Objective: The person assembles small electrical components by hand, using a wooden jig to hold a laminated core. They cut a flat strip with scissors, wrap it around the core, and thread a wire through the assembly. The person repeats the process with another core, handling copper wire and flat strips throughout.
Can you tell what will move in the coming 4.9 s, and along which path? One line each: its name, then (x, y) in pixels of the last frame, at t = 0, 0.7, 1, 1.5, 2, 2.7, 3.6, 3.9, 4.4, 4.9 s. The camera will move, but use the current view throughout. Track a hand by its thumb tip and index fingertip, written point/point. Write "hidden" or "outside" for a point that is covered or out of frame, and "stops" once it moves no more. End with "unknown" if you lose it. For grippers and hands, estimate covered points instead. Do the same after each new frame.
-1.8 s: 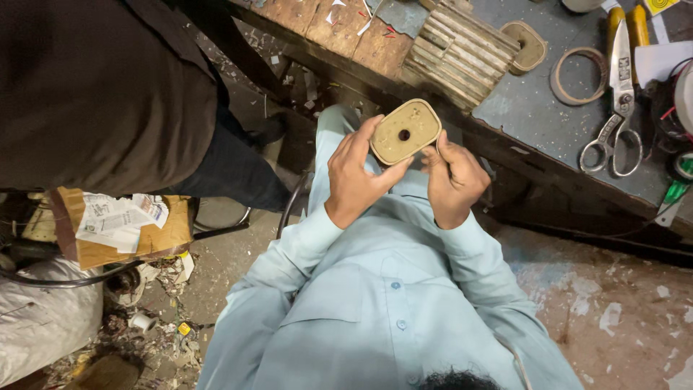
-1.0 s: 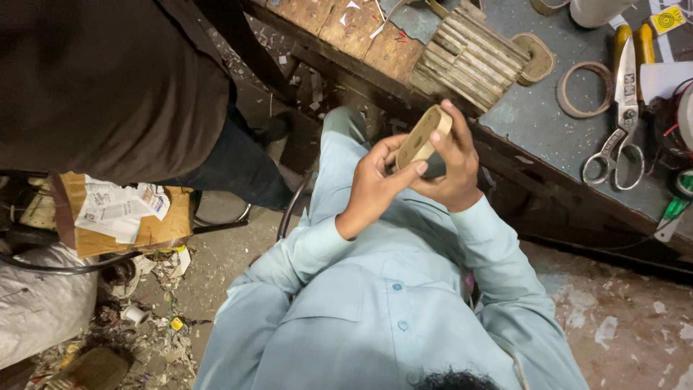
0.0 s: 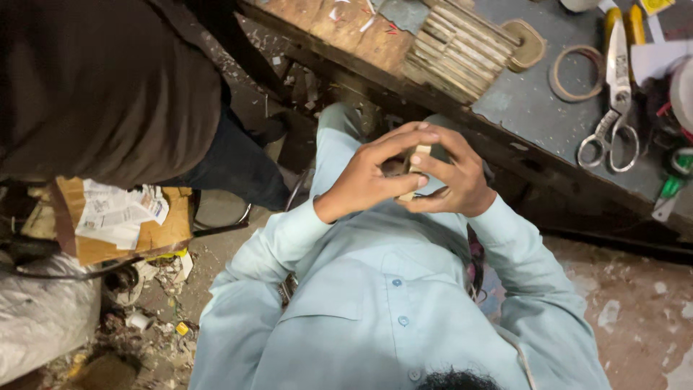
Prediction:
oval wooden core wrapped with a flat strip: (416, 169) (411, 188) (397, 186) (394, 185) (396, 184) (376, 158) (334, 133) (327, 135) (324, 135) (319, 121)
thin roll of adhesive tape: (578, 74) (578, 74) (578, 74) (558, 102) (540, 107) (458, 286) (374, 207) (362, 192) (357, 189) (363, 178)
left hand: (420, 183)/(433, 137) (407, 196)/(414, 147) (396, 190)/(398, 153) (395, 194)/(395, 158) (397, 193)/(398, 157) (378, 167)/(372, 129) (350, 160)/(331, 125) (345, 156)/(336, 133) (339, 155)/(340, 143) (333, 142)/(327, 121)
right hand: (400, 190)/(413, 155) (410, 214)/(410, 178) (476, 155)/(477, 135) (562, 123)/(561, 118) (558, 146)/(547, 123) (469, 332)/(461, 314) (395, 202)/(395, 208) (369, 157)/(370, 166) (358, 150)/(359, 162) (353, 147)/(356, 152)

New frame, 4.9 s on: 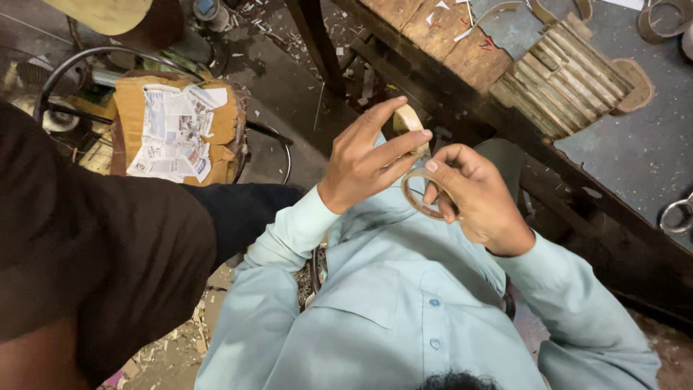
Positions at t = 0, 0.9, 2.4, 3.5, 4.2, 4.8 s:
oval wooden core wrapped with a flat strip: (409, 127) (417, 142) (411, 147) (396, 139) (417, 181) (424, 313)
thin roll of adhesive tape: (429, 193) (433, 194) (416, 187) (440, 185) (474, 178) (505, 357)
left hand: (415, 152)/(422, 129) (427, 168)/(424, 141) (409, 139)/(400, 115) (387, 136)/(386, 120) (393, 180)/(394, 164) (391, 312)/(394, 293)
right hand: (433, 161)/(431, 166) (428, 164)/(424, 167) (424, 171)/(433, 166) (448, 186)/(457, 180) (474, 199)/(484, 187) (522, 300)/(540, 277)

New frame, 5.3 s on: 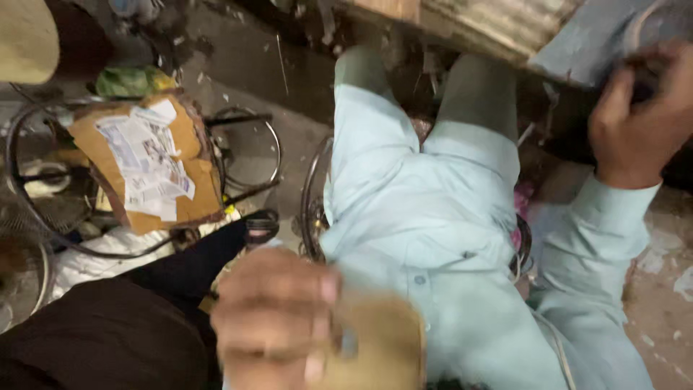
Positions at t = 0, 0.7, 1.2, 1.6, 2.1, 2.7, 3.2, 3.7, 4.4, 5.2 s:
oval wooden core wrapped with a flat strip: (357, 344) (355, 198) (364, 225) (369, 203) (380, 136) (388, 139) (402, 176) (405, 199) (441, 176) (407, 163)
thin roll of adhesive tape: (663, 43) (658, 21) stops
thin copper wire: hidden hidden hidden hidden hidden hidden hidden hidden (582, 144) (545, 121)
left hand: (333, 325)/(323, 322) (347, 205)/(335, 200) (356, 230)/(343, 226) (362, 189)/(350, 175) (367, 162)/(348, 104) (368, 141)/(356, 100) (405, 149)/(415, 138) (410, 185)/(420, 160) (453, 167)/(460, 154) (421, 141)/(425, 122)
right hand: (578, 99)/(655, 55) (401, 230)/(363, 143) (413, 229)/(384, 190) (394, 182)/(383, 177) (411, 143)/(410, 100) (417, 177)/(426, 139) outside outside (486, 170)/(493, 162) (447, 153)/(442, 129)

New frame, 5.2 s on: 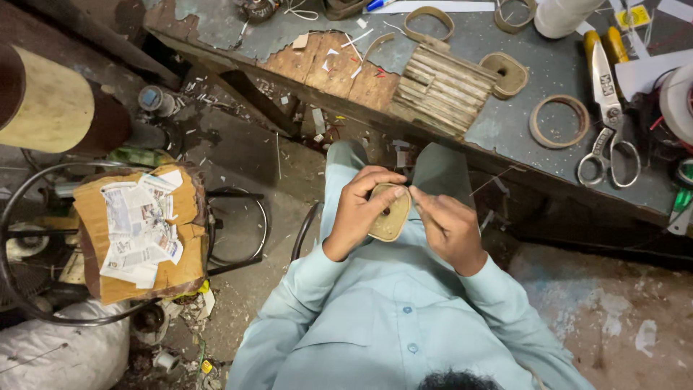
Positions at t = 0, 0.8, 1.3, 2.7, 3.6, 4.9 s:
oval wooden core wrapped with a flat strip: (388, 211) (394, 214) (395, 212) (385, 214) (389, 225) (417, 200)
thin copper wire: (485, 183) (468, 188) (465, 180) hidden hidden hidden
left hand: (399, 194)/(401, 182) (406, 196)/(406, 182) (408, 196)/(401, 177) (395, 190)/(393, 184) (385, 191)/(390, 188) (394, 223)/(399, 184)
right hand: (418, 206)/(414, 187) (380, 247)/(409, 186) (383, 245)/(411, 184) (388, 249)/(402, 186) (393, 251)/(402, 192) (418, 242)/(430, 164)

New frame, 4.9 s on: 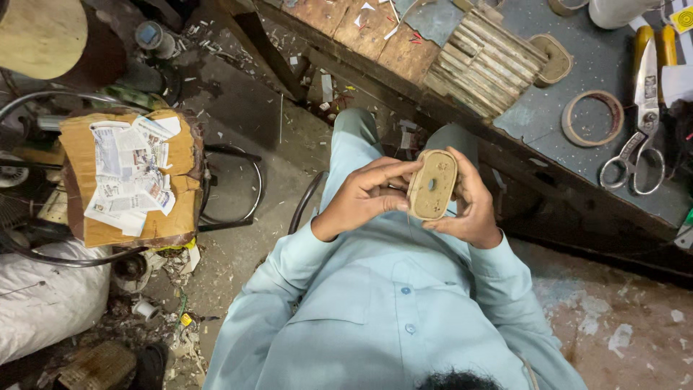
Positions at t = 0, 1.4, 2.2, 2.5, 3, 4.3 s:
oval wooden core wrapped with a flat strip: (433, 185) (423, 193) (414, 147) (413, 150) (411, 156) (410, 182)
thin copper wire: hidden hidden (527, 178) (532, 178) (453, 176) (453, 189)
left hand: (406, 205)/(418, 166) (403, 222)/(415, 151) (422, 186)/(394, 120) (429, 184)/(389, 129) (421, 191)/(380, 140) (372, 203)/(391, 166)
right hand: (426, 228)/(452, 149) (427, 236)/(438, 162) (446, 183)/(449, 164) (445, 175)/(444, 156) (453, 175)/(459, 167) (455, 185)/(462, 183)

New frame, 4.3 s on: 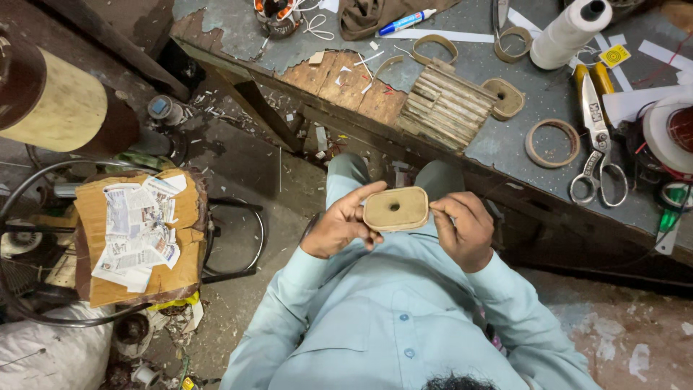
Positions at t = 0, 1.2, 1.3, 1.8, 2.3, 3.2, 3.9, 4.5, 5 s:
oval wooden core wrapped with a flat strip: (395, 208) (411, 211) (414, 215) (409, 219) (409, 217) (385, 187) stops
large steel scissors: (598, 144) (598, 144) (598, 144) (598, 144) (598, 144) (588, 176) (436, 240) (433, 233) (482, 216)
thin copper wire: (432, 208) (446, 207) (450, 209) hidden hidden hidden hidden hidden hidden
left hand: (363, 230)/(377, 195) (387, 229)/(385, 190) (386, 240)/(391, 194) (381, 243)/(393, 207) (383, 243)/(391, 202) (374, 194)/(370, 166) (378, 194)/(375, 165) (380, 203)/(376, 172) (376, 198)/(371, 167)
right hand: (434, 205)/(438, 202) (455, 201)/(451, 201) (457, 199)/(455, 203) (456, 205)/(453, 207) (458, 208)/(452, 209) (574, 216)/(583, 210) (431, 277)/(433, 270) (423, 270)/(430, 262) (465, 242)/(466, 240)

